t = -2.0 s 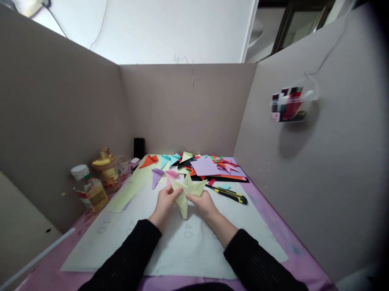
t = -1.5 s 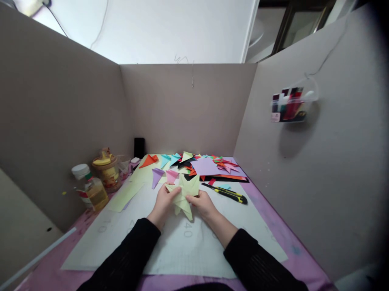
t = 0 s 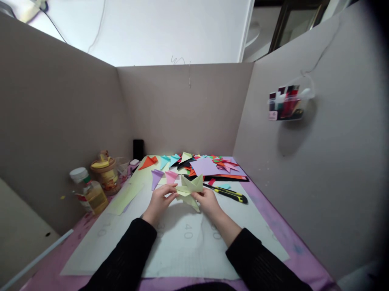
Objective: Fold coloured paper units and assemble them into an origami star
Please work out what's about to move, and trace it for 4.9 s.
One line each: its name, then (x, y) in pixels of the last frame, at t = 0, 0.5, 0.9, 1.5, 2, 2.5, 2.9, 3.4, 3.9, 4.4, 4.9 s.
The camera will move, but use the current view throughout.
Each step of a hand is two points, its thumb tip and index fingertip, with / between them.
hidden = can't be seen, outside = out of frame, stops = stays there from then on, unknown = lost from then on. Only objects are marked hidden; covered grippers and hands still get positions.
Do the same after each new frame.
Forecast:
left hand: (178, 193)/(178, 194) (179, 193)/(178, 190) (178, 194)/(180, 193) (176, 192)/(179, 190) (177, 194)/(179, 190) (176, 190)/(178, 193) (176, 194)/(178, 193) (173, 192)/(171, 193) (174, 187)/(171, 190) (177, 192)/(180, 186) (180, 194)/(179, 190)

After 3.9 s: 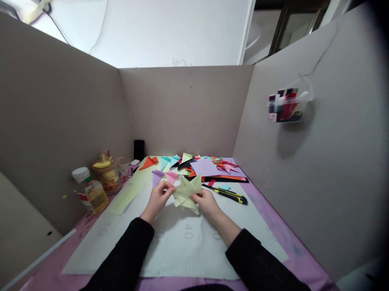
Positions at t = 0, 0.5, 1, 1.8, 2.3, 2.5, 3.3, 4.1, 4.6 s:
left hand: (174, 187)/(172, 191) (177, 192)/(180, 186) (180, 194)/(180, 190) (182, 195)/(182, 195) (177, 191)/(179, 193) (177, 190)/(178, 194) (181, 189)/(180, 186) (175, 185)/(174, 188) (176, 186)/(174, 190)

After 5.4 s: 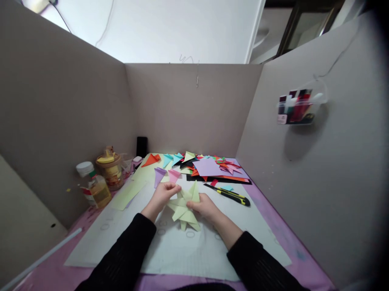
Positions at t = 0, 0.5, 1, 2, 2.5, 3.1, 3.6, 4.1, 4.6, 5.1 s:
pale green origami star: (185, 206) (188, 195) (187, 192) (188, 195) (189, 196) (191, 197) (190, 197) (193, 188) (191, 190) (190, 191)
left hand: (181, 185)/(179, 189) (189, 193)/(187, 189) (186, 192)/(185, 186) (187, 195)/(188, 192) (188, 194)/(188, 192) (188, 196)/(190, 192) (188, 195)/(189, 192) (188, 191)/(184, 183) (188, 192)/(182, 182) (185, 189)/(181, 183)
right hand: (186, 203)/(184, 197) (191, 192)/(191, 192) (194, 190)/(200, 197) (193, 195)/(194, 185) (198, 188)/(198, 190) (197, 190)/(198, 193) (193, 193)/(195, 196) (195, 188)/(195, 189) (191, 195)/(190, 191) (192, 194)/(192, 191)

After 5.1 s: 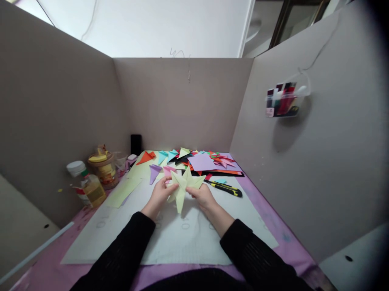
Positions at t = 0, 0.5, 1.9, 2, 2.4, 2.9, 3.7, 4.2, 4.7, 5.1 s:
pale green origami star: (184, 186) (187, 184) (187, 185) (187, 185) (187, 185) (188, 184) (185, 185) (199, 177) (213, 169) (208, 173)
left hand: (179, 184)/(176, 179) (173, 180)/(174, 178) (177, 185)/(175, 188) (176, 185)/(174, 188) (177, 185)/(173, 184) (173, 179)/(170, 176) (182, 187)/(178, 180) (155, 165)/(152, 165) (179, 155)/(177, 153) (189, 144)/(187, 146)
right hand: (186, 189)/(186, 186) (189, 185)/(189, 184) (187, 187)/(188, 187) (187, 187)/(187, 187) (187, 187)/(187, 189) (188, 185)/(189, 188) (184, 190)/(185, 190) (199, 179)/(199, 181) (212, 171)/(213, 174) (209, 174)/(209, 177)

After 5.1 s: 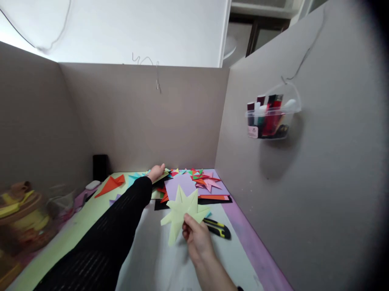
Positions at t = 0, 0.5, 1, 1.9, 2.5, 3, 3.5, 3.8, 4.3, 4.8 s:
pale green origami star: (184, 212) (172, 233) (130, 280) (132, 276) (167, 225) (169, 222) (154, 238) (152, 239) (156, 241) (154, 245)
pale green folded paper unit: (165, 172) (157, 192) (137, 230) (119, 241) (142, 258) (142, 260) (143, 261) (142, 263) hidden hidden
left hand: (166, 165)/(164, 168) (159, 203)/(145, 179) (135, 241)/(139, 234) (129, 236)/(127, 218) (142, 244)/(141, 231) (141, 244)/(145, 232) (142, 245)/(145, 230) (144, 242)/(142, 229) (138, 234)/(132, 226) (141, 245)/(138, 244)
right hand: (185, 215)/(187, 216) (169, 242)/(171, 218) outside/(131, 263) (135, 282)/(135, 264) (162, 233)/(166, 219) (166, 230)/(170, 218) (152, 247)/(155, 229) (149, 250)/(153, 230) (152, 247)/(157, 229) (151, 250)/(155, 232)

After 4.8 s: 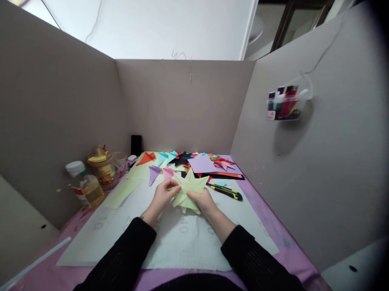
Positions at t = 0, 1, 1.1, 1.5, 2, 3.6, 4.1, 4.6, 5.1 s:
pale green origami star: (188, 190) (189, 190) (189, 190) (188, 190) (188, 190) (194, 182) (193, 183) (194, 183) (193, 186)
right hand: (187, 192)/(186, 185) (189, 190)/(188, 185) (188, 190)/(188, 185) (188, 190)/(187, 184) (188, 191)/(187, 185) (194, 184)/(193, 178) (194, 184)/(193, 179) (195, 184)/(194, 177) (191, 188)/(191, 182)

